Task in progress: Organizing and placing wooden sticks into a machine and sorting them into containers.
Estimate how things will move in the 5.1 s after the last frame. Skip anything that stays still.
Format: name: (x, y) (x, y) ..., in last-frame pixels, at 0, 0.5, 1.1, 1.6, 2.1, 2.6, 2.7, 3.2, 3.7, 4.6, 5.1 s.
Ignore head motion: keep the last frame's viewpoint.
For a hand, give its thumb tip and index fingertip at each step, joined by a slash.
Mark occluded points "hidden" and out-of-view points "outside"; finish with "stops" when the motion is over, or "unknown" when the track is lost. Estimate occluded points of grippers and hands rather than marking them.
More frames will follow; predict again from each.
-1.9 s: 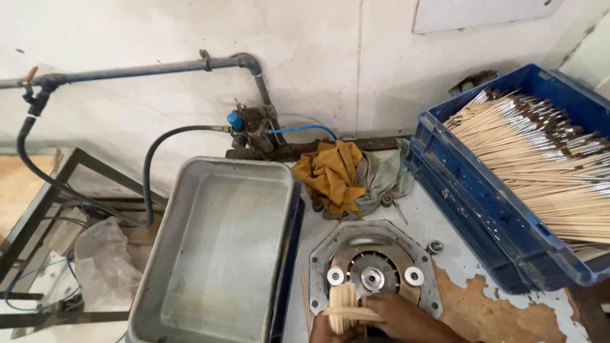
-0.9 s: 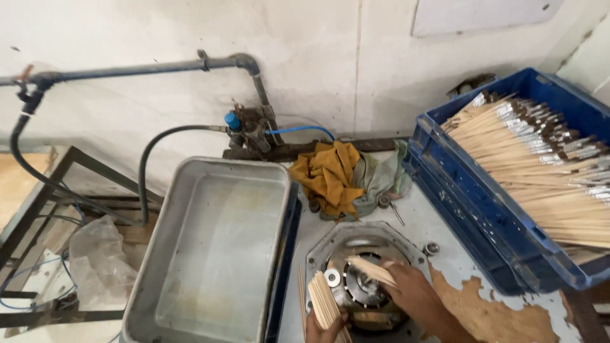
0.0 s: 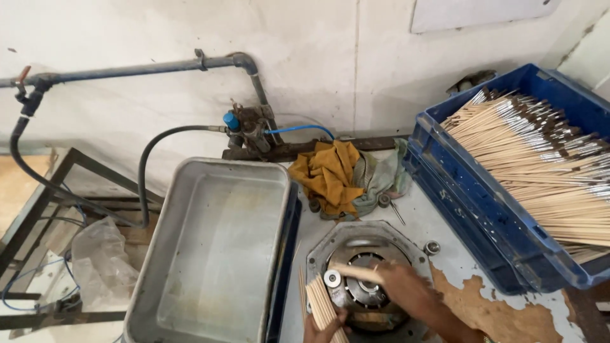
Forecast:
large bundle of wooden-handled brushes: (324, 309) (326, 314) (321, 320) (319, 304) (322, 316) (324, 308) (322, 314) (337, 312) (320, 318) (330, 323) (334, 316)
small bundle of wooden-handled brushes: (368, 275) (362, 290) (367, 283) (379, 277) (371, 277) (366, 276) (365, 279) (358, 313) (367, 282) (364, 276) (371, 275)
left hand: (341, 315)/(336, 309) (343, 325)/(336, 307) (340, 322)/(332, 315) (339, 315)/(332, 300) (340, 325)/(329, 310) (339, 315)/(335, 306) (338, 318)/(331, 308) (346, 324)/(340, 308) (340, 321)/(334, 307) (347, 328)/(339, 319) (347, 312)/(344, 305)
right hand: (381, 280)/(379, 267) (367, 295)/(360, 274) (377, 286)/(368, 270) (372, 298)/(372, 287) (376, 286)/(368, 271) (381, 276)/(375, 267) (378, 281)/(369, 268) (358, 321)/(353, 309) (377, 285)/(368, 271) (373, 278)/(368, 268) (358, 288)/(363, 294)

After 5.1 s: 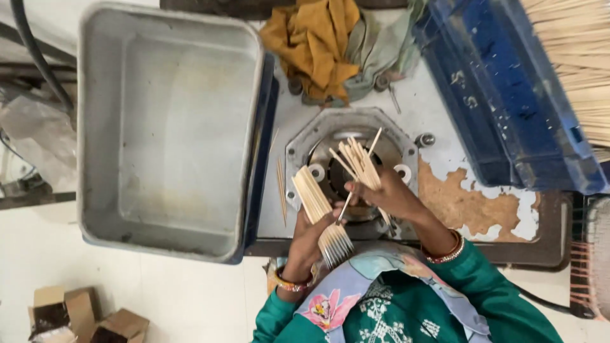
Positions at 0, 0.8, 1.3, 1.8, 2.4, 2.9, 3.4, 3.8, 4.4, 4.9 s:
large bundle of wooden-handled brushes: (320, 214) (322, 216) (303, 207) (316, 217) (316, 216) (310, 213) (307, 209) (302, 205) (298, 204) (304, 208)
small bundle of wooden-handled brushes: (365, 173) (364, 179) (381, 206) outside hidden hidden hidden hidden hidden hidden
left hand: (335, 211)/(331, 202) (344, 220)/(337, 208) (321, 209)/(314, 196) (325, 219)/(322, 206) (328, 214)/(321, 204) (319, 214)/(315, 201) (318, 210)/(313, 198) (313, 207)/(308, 195) stops
right hand: (349, 187)/(353, 192) (353, 191)/(351, 191) (371, 224)/(362, 219) outside (608, 146)/(591, 93) (609, 4)/outside outside outside (517, 23)/outside (548, 32)/(532, 8)

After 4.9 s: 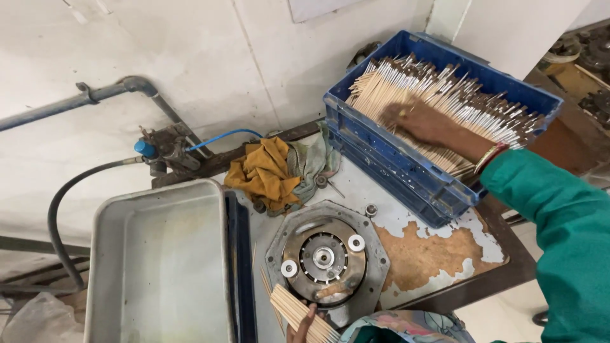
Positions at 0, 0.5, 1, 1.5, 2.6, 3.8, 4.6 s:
large bundle of wooden-handled brushes: (302, 316) (311, 319) (311, 321) (318, 306) (302, 309) (296, 307) (303, 306)
thin bunch of wooden-handled brushes: hidden hidden (417, 106) (336, 283) (318, 292) (327, 255) (327, 255)
left hand: (311, 312)/(303, 305) (318, 310)/(311, 305) (317, 310)/(311, 309) (337, 311)/(329, 295) (322, 313)/(312, 298) (308, 306)/(297, 298) (312, 304)/(305, 293)
right hand: (396, 131)/(381, 122) (412, 125)/(408, 111) (420, 108)/(411, 103) (340, 286)/(338, 286) (322, 281)/(323, 281) (334, 257)/(331, 250) (334, 255)/(330, 250)

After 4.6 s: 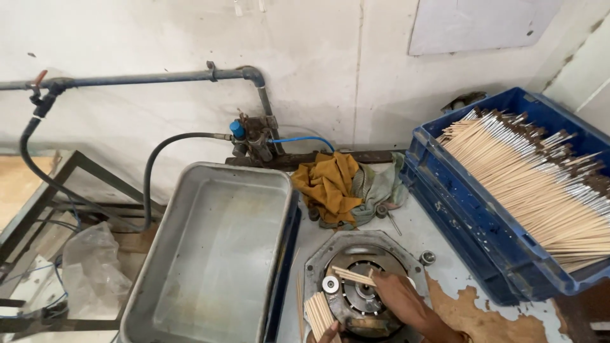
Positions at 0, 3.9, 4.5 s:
thin bunch of wooden-handled brushes: (365, 279) (360, 298) (362, 283)
left hand: (332, 322)/(327, 309) (347, 330)/(338, 304) (346, 331)/(341, 307)
right hand: (372, 281)/(369, 274) (358, 307)/(350, 296) (360, 286)/(358, 280)

